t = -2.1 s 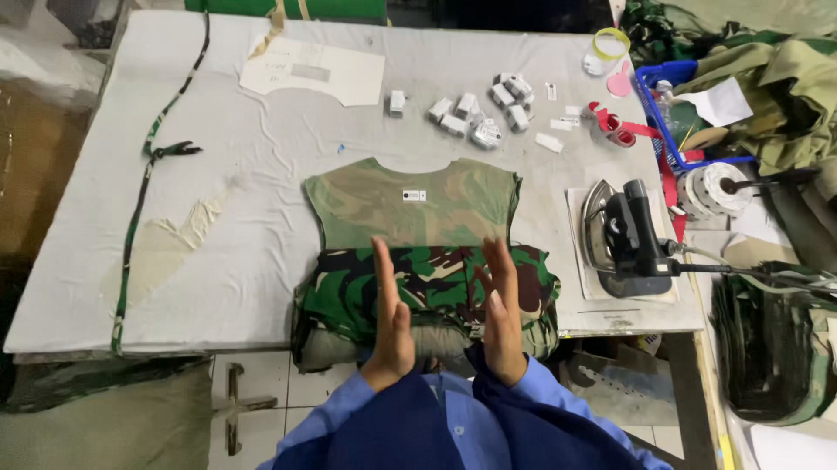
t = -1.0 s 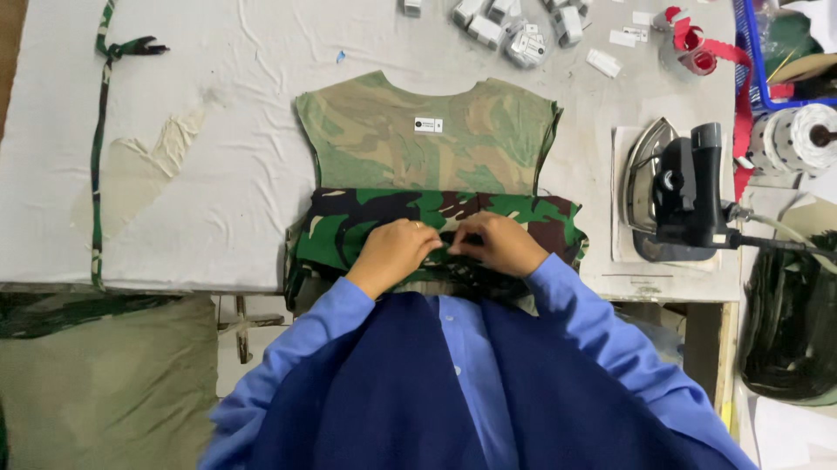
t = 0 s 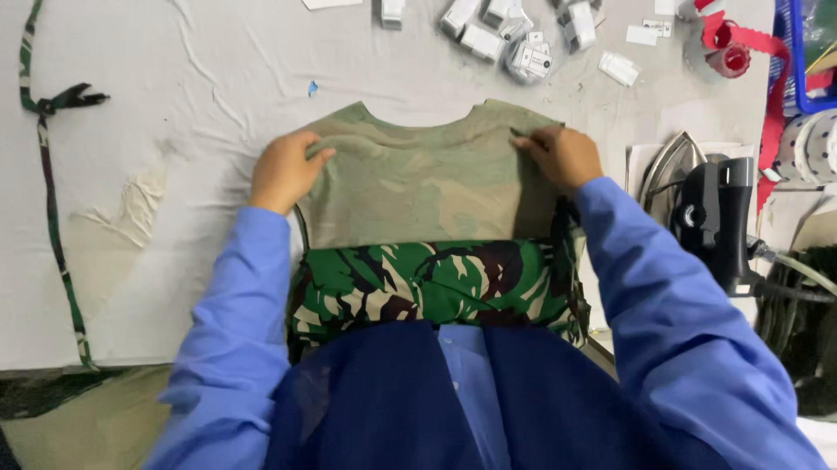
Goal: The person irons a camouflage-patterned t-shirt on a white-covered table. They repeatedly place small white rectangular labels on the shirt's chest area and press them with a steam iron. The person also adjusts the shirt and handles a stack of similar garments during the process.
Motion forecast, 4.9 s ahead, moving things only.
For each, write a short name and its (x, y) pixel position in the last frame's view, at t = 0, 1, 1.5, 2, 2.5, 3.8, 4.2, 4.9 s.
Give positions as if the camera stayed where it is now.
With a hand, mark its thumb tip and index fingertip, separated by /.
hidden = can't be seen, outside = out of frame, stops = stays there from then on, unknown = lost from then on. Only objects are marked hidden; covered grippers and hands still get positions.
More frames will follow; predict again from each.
black steam iron: (706, 219) (706, 219) (706, 219) (706, 219) (706, 219) (706, 219) (706, 219) (395, 177)
small white label: hidden hidden hidden (545, 55) (520, 87) (427, 183) stops
left hand: (331, 152)/(319, 141) (332, 144)/(319, 142) (358, 156)/(312, 128) (386, 188)/(377, 162) (421, 196)/(418, 170) (411, 194)/(354, 143) (378, 176)/(321, 140) (306, 167)/(287, 154)
right hand: (518, 141)/(534, 148) (533, 138)/(541, 138) (535, 74)/(537, 52) (539, 65)/(554, 48) (506, 90)/(514, 86) (443, 184)/(471, 170) (613, 158)/(662, 142) (348, 192)/(364, 157)

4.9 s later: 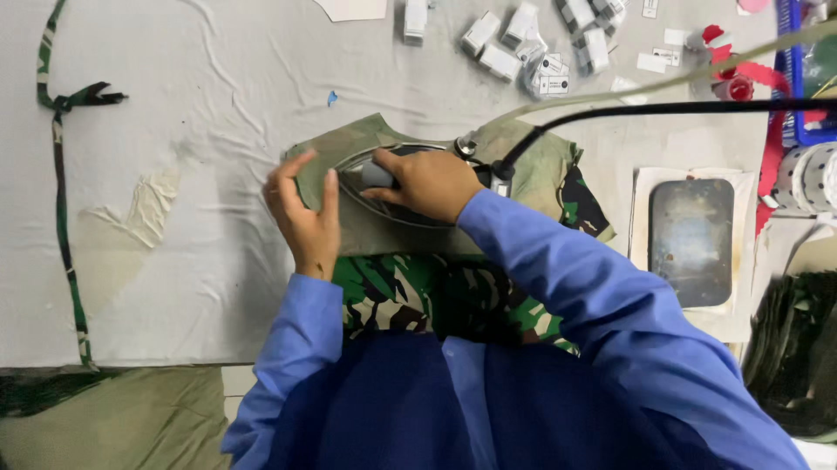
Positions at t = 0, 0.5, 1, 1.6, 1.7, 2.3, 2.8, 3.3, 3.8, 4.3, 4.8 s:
black steam iron: (412, 185) (692, 248) (701, 255) (701, 255) (701, 255) (701, 255) (701, 255) (701, 255) (701, 255) (701, 255) (675, 235)
camouflage t-shirt: (432, 294) (432, 294) (452, 296) (440, 202) stops
small white label: hidden hidden hidden hidden hidden (556, 74) (485, 137) (443, 191) stops
left hand: (329, 172)/(310, 158) (419, 287)/(414, 283) (453, 315)/(441, 290) (350, 169)/(341, 163) (373, 166)/(349, 161) (441, 225)/(451, 190) (427, 181)/(413, 166) (424, 201)/(382, 158) (427, 197)/(371, 150) (429, 195)/(375, 147) (277, 196)/(244, 176)
right hand: (367, 198)/(383, 164) (707, 202)/(727, 213) (474, 302)/(480, 300) (525, 166)/(534, 162) (512, 169)/(526, 167) (553, 86)/(556, 76) (498, 128)/(503, 123) (452, 194)/(463, 186) (453, 194)/(490, 176) (458, 195)/(490, 178) (652, 200)/(692, 183)

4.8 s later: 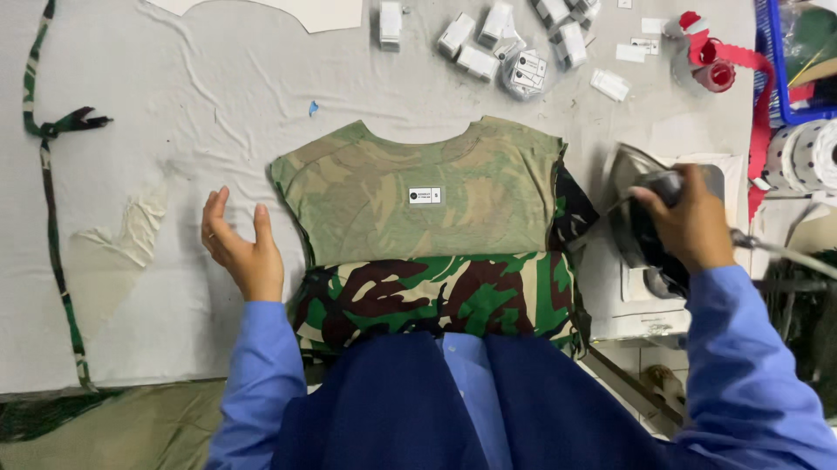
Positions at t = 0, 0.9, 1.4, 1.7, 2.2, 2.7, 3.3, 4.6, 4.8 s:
black steam iron: (660, 225) (677, 228) (687, 235) stops
camouflage t-shirt: (434, 298) (434, 298) (437, 298) (434, 300) (439, 299) (437, 302) (424, 201) stops
small white label: hidden hidden hidden hidden hidden hidden hidden (434, 185) (427, 207)
left hand: (259, 210)/(225, 192) (336, 245)/(329, 230) (453, 324)/(438, 296) (433, 323)/(426, 320) (435, 311)/(427, 305) (420, 326)/(399, 300) (345, 171)/(335, 168) (395, 203)/(372, 162) (385, 200)/(343, 161)
right hand: (635, 191)/(674, 172) (683, 180)/(713, 189) (444, 312)/(447, 306) (447, 317)/(454, 310) (451, 315)/(459, 312) (479, 296)/(484, 291) (496, 168)/(511, 159) (446, 182)/(448, 174) (439, 209)/(460, 196)

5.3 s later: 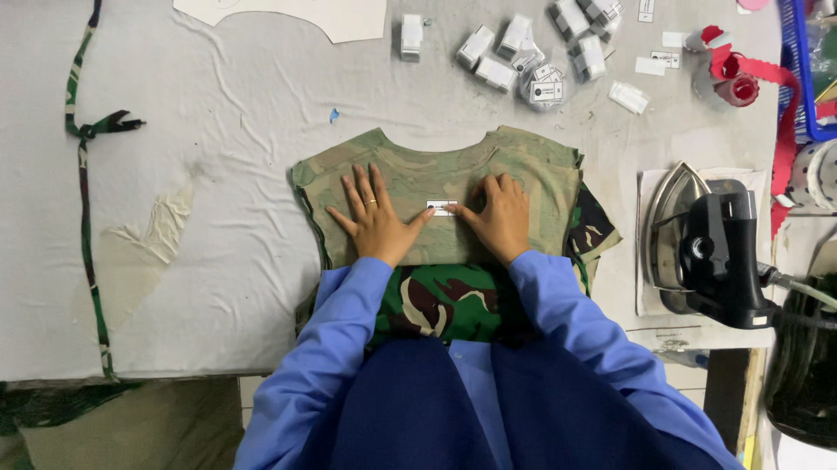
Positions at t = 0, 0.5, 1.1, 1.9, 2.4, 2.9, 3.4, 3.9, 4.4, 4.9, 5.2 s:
black steam iron: (708, 251) (708, 251) (669, 229) (683, 235) (708, 253) stops
camouflage t-shirt: (445, 302) (445, 302) (445, 302) (445, 302) (445, 303) (444, 308) (446, 310) (447, 325) (442, 224) (442, 229) (446, 232)
left hand: (429, 215)/(373, 169) (430, 214)/(375, 168) (358, 199)/(332, 167) (333, 231)/(318, 207) (448, 298)/(446, 288) (435, 304)/(436, 296) (400, 295)/(397, 310) (372, 339)/(368, 323) (363, 168)/(351, 166) (425, 242)/(427, 206) (396, 214)/(379, 174)
right hand: (451, 211)/(480, 199) (449, 209)/(481, 202) (652, 194)/(684, 179) (687, 187)/(711, 193) (455, 320)/(459, 305) (450, 317)/(464, 300) (494, 294)/(492, 280) (537, 296)/(518, 282) (524, 161)/(531, 155) (510, 147)/(512, 137) (548, 93)/(555, 83)

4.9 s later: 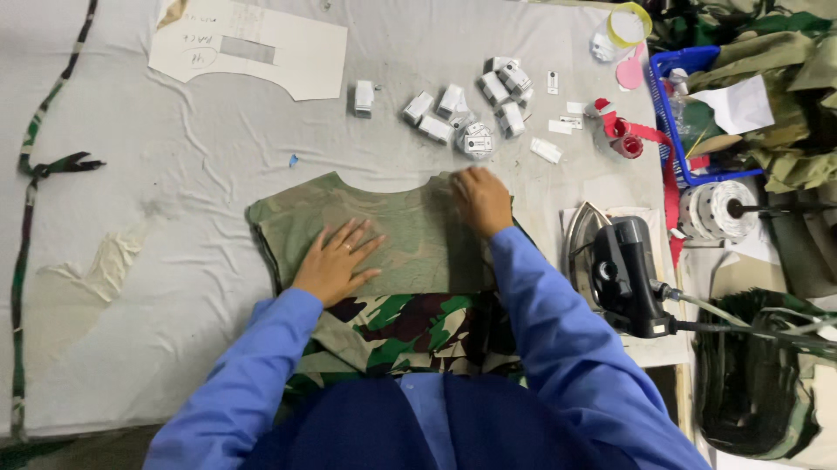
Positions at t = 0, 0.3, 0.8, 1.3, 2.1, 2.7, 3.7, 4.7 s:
black steam iron: (620, 272) (620, 272) (620, 272) (620, 272) (620, 272) (620, 272) (382, 242) (617, 268)
camouflage t-shirt: (408, 334) (408, 334) (408, 334) (408, 334) (408, 334) (408, 334) (408, 334) (381, 313)
small white label: hidden hidden (489, 128) (400, 246) (398, 237) (397, 238) hidden (395, 235)
left hand: (381, 271)/(382, 239) (354, 246)/(338, 210) (352, 246)/(336, 211) (360, 239)/(323, 208) (386, 246)/(331, 197) (387, 244)/(334, 196) (305, 230)/(290, 213) (355, 329)/(336, 295)
right hand: (454, 188)/(456, 180) (485, 146)/(489, 138) (489, 135)/(489, 128) (407, 236)/(421, 224) (408, 242)/(433, 230) (406, 244)/(431, 233) (346, 250)/(356, 221) (435, 289)/(429, 284)

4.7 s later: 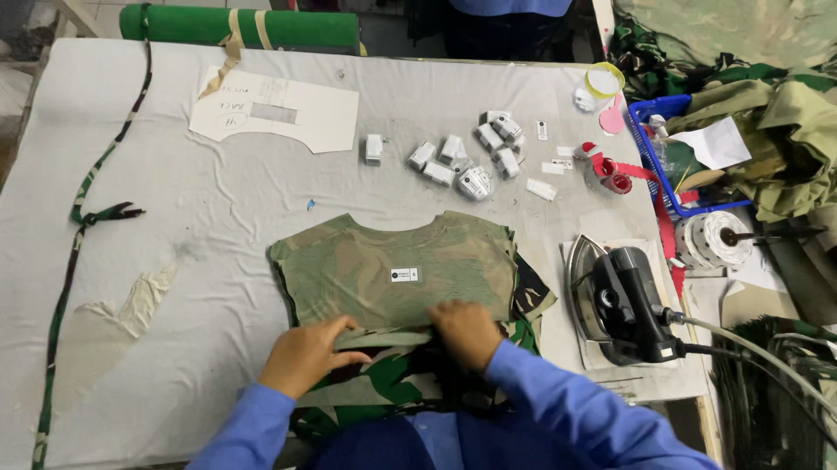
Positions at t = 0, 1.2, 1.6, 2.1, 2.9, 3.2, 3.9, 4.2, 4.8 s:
black steam iron: (619, 303) (619, 303) (619, 303) (619, 303) (619, 303) (619, 303) (376, 281) (523, 279) (606, 298)
camouflage t-shirt: (392, 346) (399, 278) stops
camouflage t-shirt: hidden (412, 365) (412, 365) (412, 365) (412, 365) (412, 365) (412, 365) (412, 365) (385, 333)
small white label: hidden hidden (471, 179) (406, 280) stops
left hand: (368, 363)/(349, 330) (365, 279)/(348, 248) (354, 262)/(347, 251) (385, 282)/(372, 250) (394, 284)/(343, 246) (351, 271)/(316, 246) (342, 315)/(335, 311) (357, 391)/(344, 382) (371, 313)/(357, 299)
right hand: (443, 325)/(437, 321) (476, 198)/(481, 193) (478, 191)/(476, 189) (415, 281)/(426, 266) (415, 283)/(439, 270) (564, 258)/(596, 242) (346, 288)/(360, 267) (503, 250)/(522, 243) (391, 340)/(381, 285)

